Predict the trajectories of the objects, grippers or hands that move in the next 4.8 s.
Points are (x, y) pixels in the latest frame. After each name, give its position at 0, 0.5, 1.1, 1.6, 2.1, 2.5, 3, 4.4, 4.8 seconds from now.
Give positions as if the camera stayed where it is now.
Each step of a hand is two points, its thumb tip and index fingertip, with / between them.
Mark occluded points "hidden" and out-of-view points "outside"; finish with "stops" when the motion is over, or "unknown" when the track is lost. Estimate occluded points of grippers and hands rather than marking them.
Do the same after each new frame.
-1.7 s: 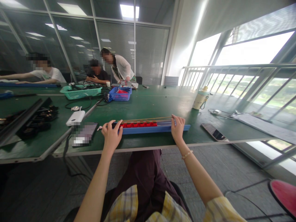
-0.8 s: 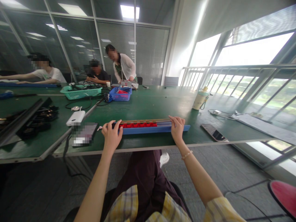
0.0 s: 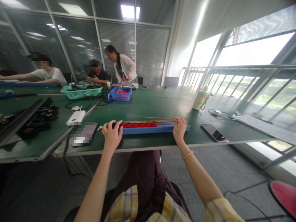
right hand: (175, 119)/(172, 120) (174, 116)/(171, 116) (173, 119)/(169, 119) (171, 120)/(168, 121) (174, 118)/(169, 117) (169, 118)/(168, 121) (169, 118)/(168, 121) (181, 110)/(179, 116) (175, 112)/(174, 118)

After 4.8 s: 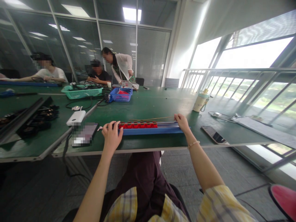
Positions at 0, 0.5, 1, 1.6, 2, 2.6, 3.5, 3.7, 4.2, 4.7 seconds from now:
right hand: (175, 114)/(175, 120) (173, 120)/(170, 119) (173, 121)/(171, 123) (173, 121)/(170, 122) (173, 120)/(170, 123) (172, 118)/(168, 119) (171, 120)/(172, 124) (172, 118)/(171, 121) (178, 113)/(177, 119) (172, 117)/(173, 122)

